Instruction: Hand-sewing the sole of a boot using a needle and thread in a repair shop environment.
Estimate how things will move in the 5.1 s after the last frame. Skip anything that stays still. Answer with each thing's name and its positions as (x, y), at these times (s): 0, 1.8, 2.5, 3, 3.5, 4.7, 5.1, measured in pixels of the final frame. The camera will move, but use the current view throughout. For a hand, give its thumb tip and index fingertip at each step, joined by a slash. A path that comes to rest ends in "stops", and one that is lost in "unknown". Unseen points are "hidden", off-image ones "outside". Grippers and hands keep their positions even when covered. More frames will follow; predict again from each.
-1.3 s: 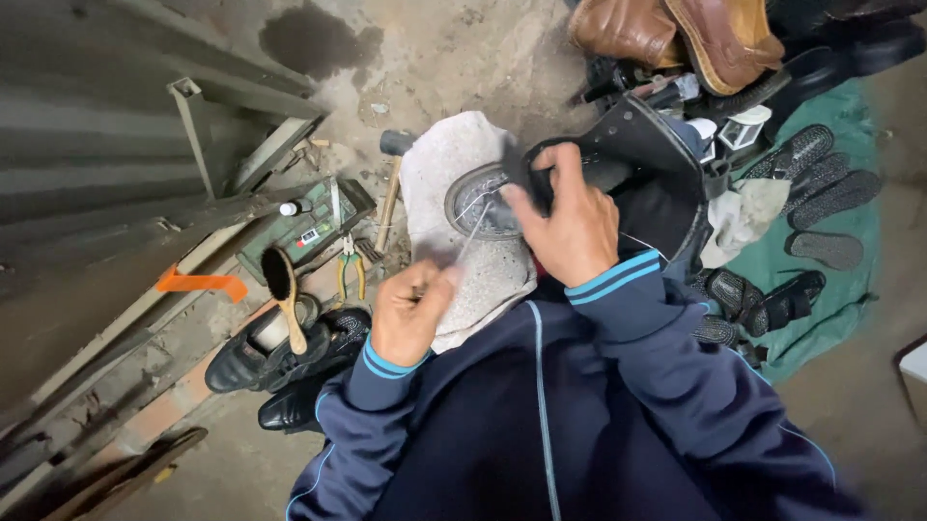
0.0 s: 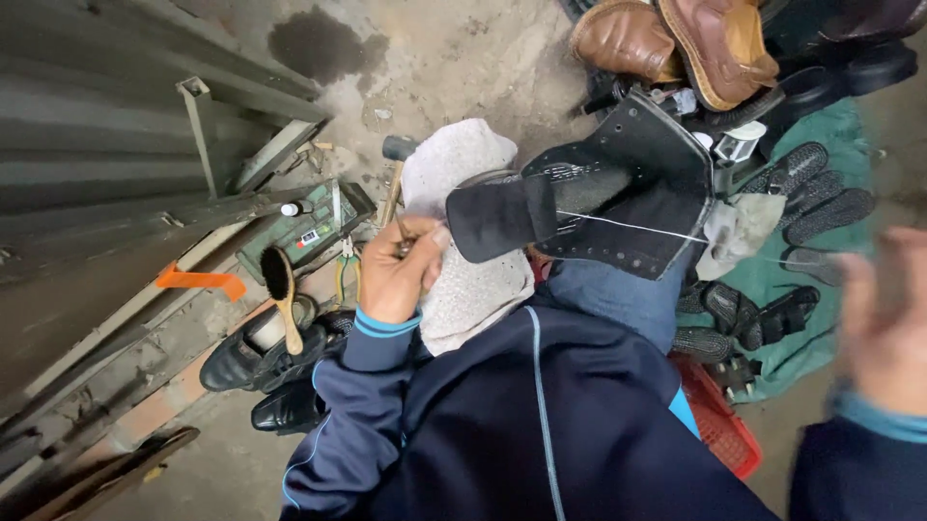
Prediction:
black leather boot: (587, 200) (578, 199) (578, 194) (582, 187) (579, 202) (572, 198) (561, 202)
white sewing thread: hidden (654, 216) (714, 193) (682, 210) (684, 201) (571, 207) (652, 231)
stitching awl needle: (404, 246) (297, 311) (414, 253) (437, 248) hidden (419, 210) (418, 215)
left hand: (438, 232)/(442, 232) (300, 330)/(292, 324) (431, 246)/(432, 230) (438, 204)/(438, 239) (425, 194)/(423, 219) (439, 210)/(438, 207) (444, 213)/(439, 203)

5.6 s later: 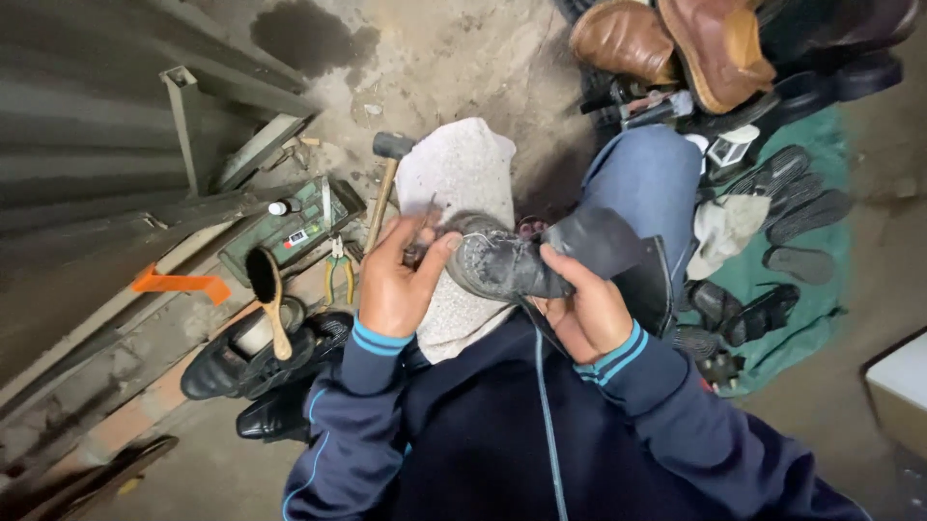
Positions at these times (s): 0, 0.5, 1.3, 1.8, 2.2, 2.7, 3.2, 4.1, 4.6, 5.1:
black leather boot: (558, 263) (559, 267) (563, 268) (560, 269) (559, 269) (551, 271) (569, 282) (591, 278) (562, 276) (533, 265)
white sewing thread: (471, 237) (463, 257) (478, 251) (475, 252) (474, 252) (675, 280) (693, 268) (669, 338) (555, 294) (529, 280)
stitching awl needle: (422, 232) (416, 300) (495, 280) (494, 279) (495, 276) (494, 264) (487, 260) hidden hidden hidden
left hand: (451, 240)/(434, 219) (416, 331)/(410, 289) (484, 313)/(500, 284) (484, 315)/(499, 284) (482, 313)/(497, 280) (485, 289)/(491, 261) (473, 278)/(488, 267) (533, 270)/(505, 268) (529, 291)/(494, 270) (466, 272)/(461, 280)
right hand: (537, 248)/(533, 237) (516, 270)/(515, 244) (523, 261)/(530, 232) (520, 262)/(522, 241) (514, 265)/(519, 245) (487, 259)/(496, 248) (602, 309)/(594, 294) (687, 339)/(673, 345) (569, 289)/(549, 291) (525, 269)/(516, 261)

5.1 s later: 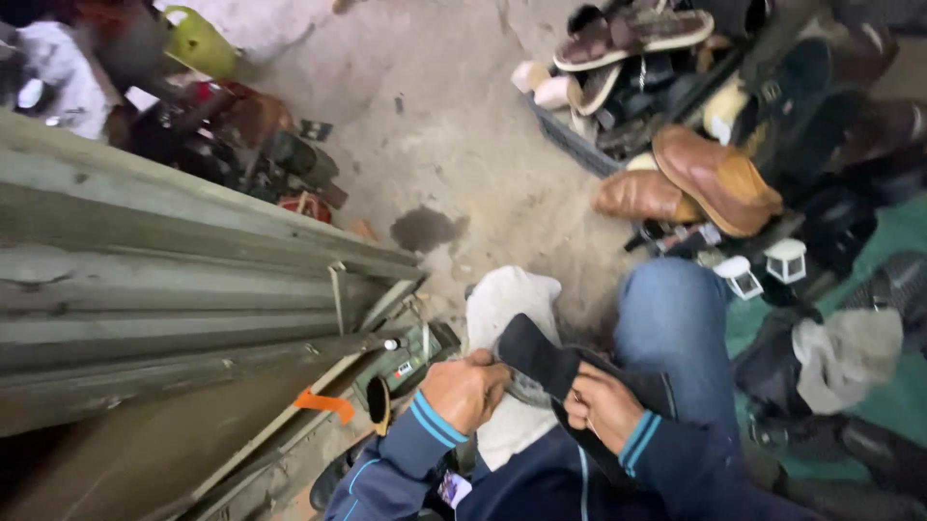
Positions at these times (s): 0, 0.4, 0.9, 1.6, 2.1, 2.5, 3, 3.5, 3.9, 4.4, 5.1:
black leather boot: (565, 379) (566, 376) (560, 378) (569, 382) (567, 378) (570, 377) (572, 380) (550, 368) (555, 361) (563, 363) (568, 368)
white sewing thread: (571, 397) (569, 399) (568, 402) hidden hidden (584, 402) (571, 414) (668, 368) (504, 341) (492, 336) (460, 356)
stitching awl needle: hidden hidden hidden hidden hidden (418, 339) (473, 362) (460, 375) (462, 375) hidden hidden
left hand: (499, 381)/(496, 389) (488, 369)/(513, 367) (499, 372)/(502, 373) (524, 375)/(521, 362) (511, 370)/(502, 348) (486, 363)/(436, 366) (504, 361)/(488, 327) (480, 370)/(482, 353) (487, 365)/(478, 346) (494, 359)/(499, 370) (392, 397)/(399, 437)
right hand: (567, 386)/(556, 378) (569, 379)/(578, 386) (556, 382)/(570, 391) (577, 394)/(556, 365) (571, 383)/(548, 353) (570, 383)/(553, 367) (587, 428)/(569, 409) (542, 413)/(546, 348) (545, 338)/(546, 299) (534, 368)/(527, 314) (585, 356)/(601, 315)

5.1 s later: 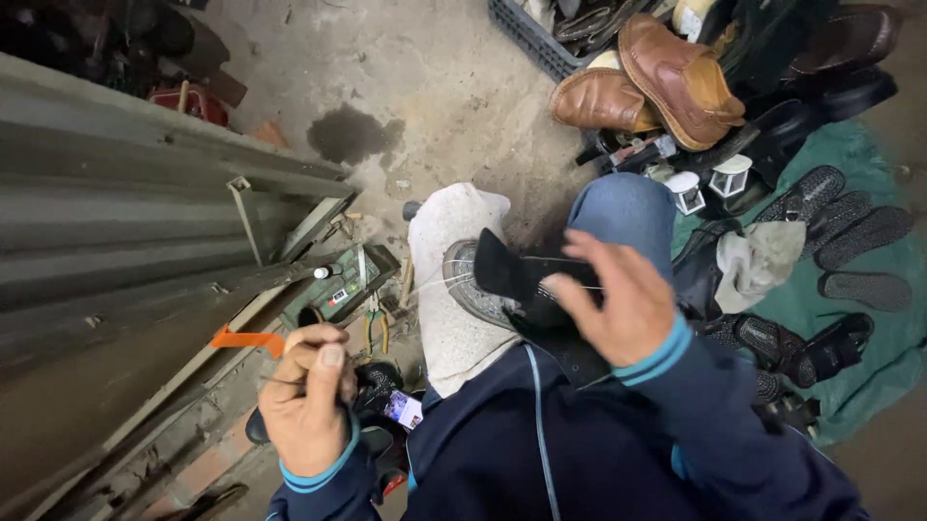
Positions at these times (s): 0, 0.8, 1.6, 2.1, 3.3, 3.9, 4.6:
white sewing thread: (413, 292) (653, 293) (465, 277) (461, 266) (457, 272) (356, 336) (544, 293)
stitching awl needle: hidden hidden (421, 313) (416, 288) (413, 293) (381, 307) (345, 323)
left hand: (333, 347)/(347, 391) (438, 311)/(435, 299) (438, 294)/(451, 276) (424, 273)/(431, 250) (424, 287)/(430, 283) (84, 456)/(130, 476) (363, 326)/(348, 306)
right hand: (551, 283)/(569, 237) (769, 301)/(786, 322) (525, 303)/(510, 274) (522, 319)/(515, 264) (535, 304)/(519, 260) (670, 324)/(691, 275) (548, 313)/(546, 282)

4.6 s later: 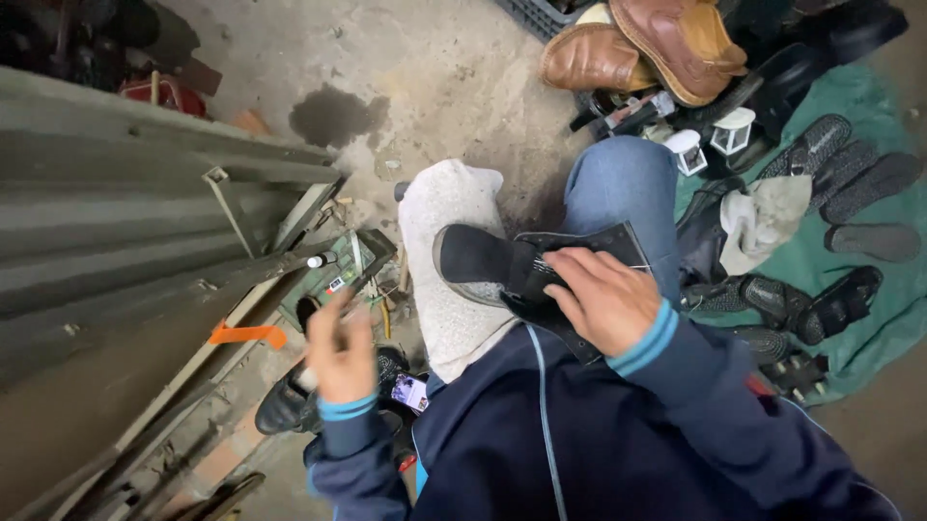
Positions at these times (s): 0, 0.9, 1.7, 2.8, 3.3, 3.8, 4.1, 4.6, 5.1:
black leather boot: (536, 278) (542, 271) (537, 277) (569, 350) (542, 355) (518, 376) (520, 342) (491, 279) (475, 250)
white sewing thread: (545, 266) (556, 280) (547, 282) (655, 342) (632, 355) (612, 388) (615, 357) (583, 308) (559, 272)
stitching awl needle: (342, 311) (450, 323) (434, 301) (445, 379) (418, 380) (403, 362) (403, 301) (419, 289) (423, 252)
left hand: (361, 313)/(344, 293) (435, 302)/(443, 278) (446, 290)/(467, 280) (461, 353)/(459, 349) (435, 359)/(442, 347) (424, 353)/(423, 343) (427, 304)/(404, 260) (434, 283)/(419, 265) (445, 237)/(434, 266)
right hand: (551, 287)/(547, 255) (565, 284)/(571, 315) (553, 287)/(560, 292) (533, 324)/(504, 327) (510, 328)/(470, 328) (487, 357)/(451, 332) (493, 320)/(458, 302) (482, 250)/(451, 264) (469, 246)/(464, 260)

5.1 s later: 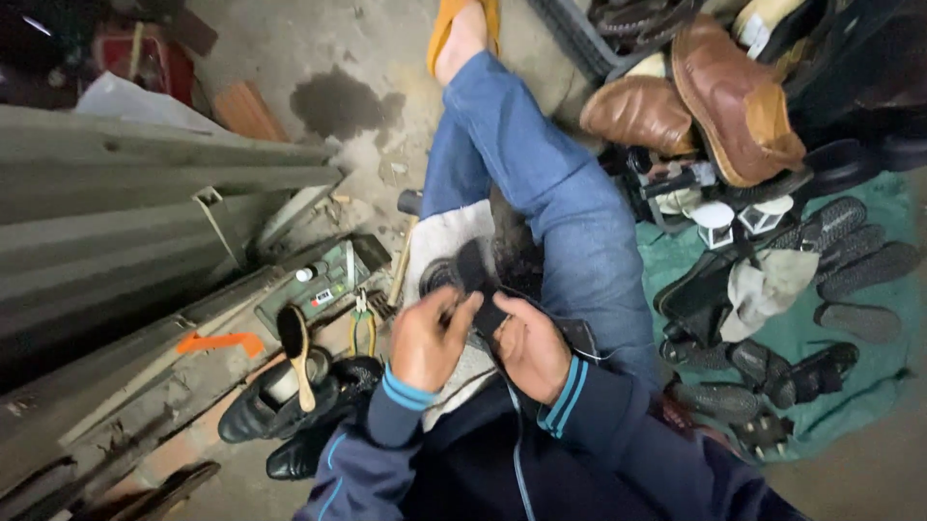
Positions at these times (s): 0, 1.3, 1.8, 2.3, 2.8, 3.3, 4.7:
black leather boot: (500, 307) (513, 309) (512, 312) (512, 313) (511, 311) (515, 309) (514, 334)
white sewing thread: (585, 352) (471, 300) (468, 304) (468, 304) (470, 301) (623, 365) (551, 308)
stitching awl needle: (449, 311) (459, 323) (456, 322) (459, 318) (461, 315) (468, 312) hidden
left hand: (476, 299)/(458, 328) (448, 344)/(459, 328) (445, 342)/(457, 323) (443, 347)/(462, 321) (443, 350)/(463, 320) (452, 329)/(466, 317) (431, 315)/(447, 317)
right hand: (494, 303)/(485, 314) (495, 291)/(490, 299) (492, 297)/(488, 299) (491, 297)/(488, 298) (490, 299)/(499, 308) (485, 303)/(503, 307) (585, 315)/(569, 307)

